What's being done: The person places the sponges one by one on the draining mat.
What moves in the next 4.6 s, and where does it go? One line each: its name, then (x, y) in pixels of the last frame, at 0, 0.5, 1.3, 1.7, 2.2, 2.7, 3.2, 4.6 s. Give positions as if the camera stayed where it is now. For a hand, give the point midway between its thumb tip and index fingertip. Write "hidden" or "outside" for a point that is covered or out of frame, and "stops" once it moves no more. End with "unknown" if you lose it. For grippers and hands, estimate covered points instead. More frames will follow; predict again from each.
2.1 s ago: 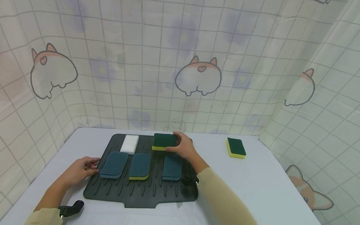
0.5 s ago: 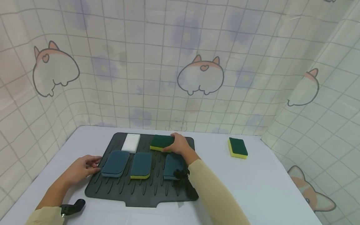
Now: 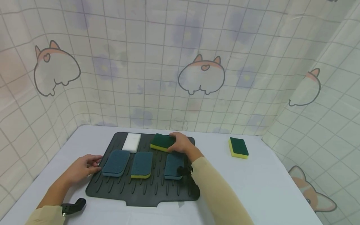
right hand: (168, 141) (170, 142) (168, 145) (167, 146) (164, 149) (164, 151) (166, 146) (193, 147)

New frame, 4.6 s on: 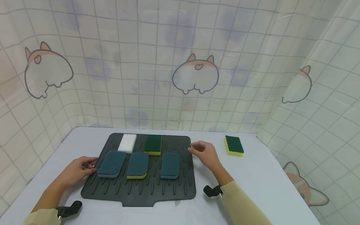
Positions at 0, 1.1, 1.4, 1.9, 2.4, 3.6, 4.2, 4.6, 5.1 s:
green and yellow sponge: (234, 146) (234, 146) (234, 146) (234, 146) (234, 145) hidden (233, 145) (231, 146) (225, 147)
right hand: (189, 146) (225, 144) (234, 142) (235, 144) (234, 146) unknown

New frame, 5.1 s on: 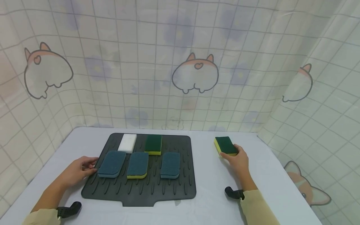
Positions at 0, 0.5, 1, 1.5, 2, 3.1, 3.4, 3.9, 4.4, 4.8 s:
green and yellow sponge: (226, 146) (215, 145) (206, 146) (199, 146) (192, 145) (182, 143) stops
right hand: (226, 147) (216, 146) (208, 147) (201, 147) (194, 145) (185, 143) (185, 143) (185, 144) stops

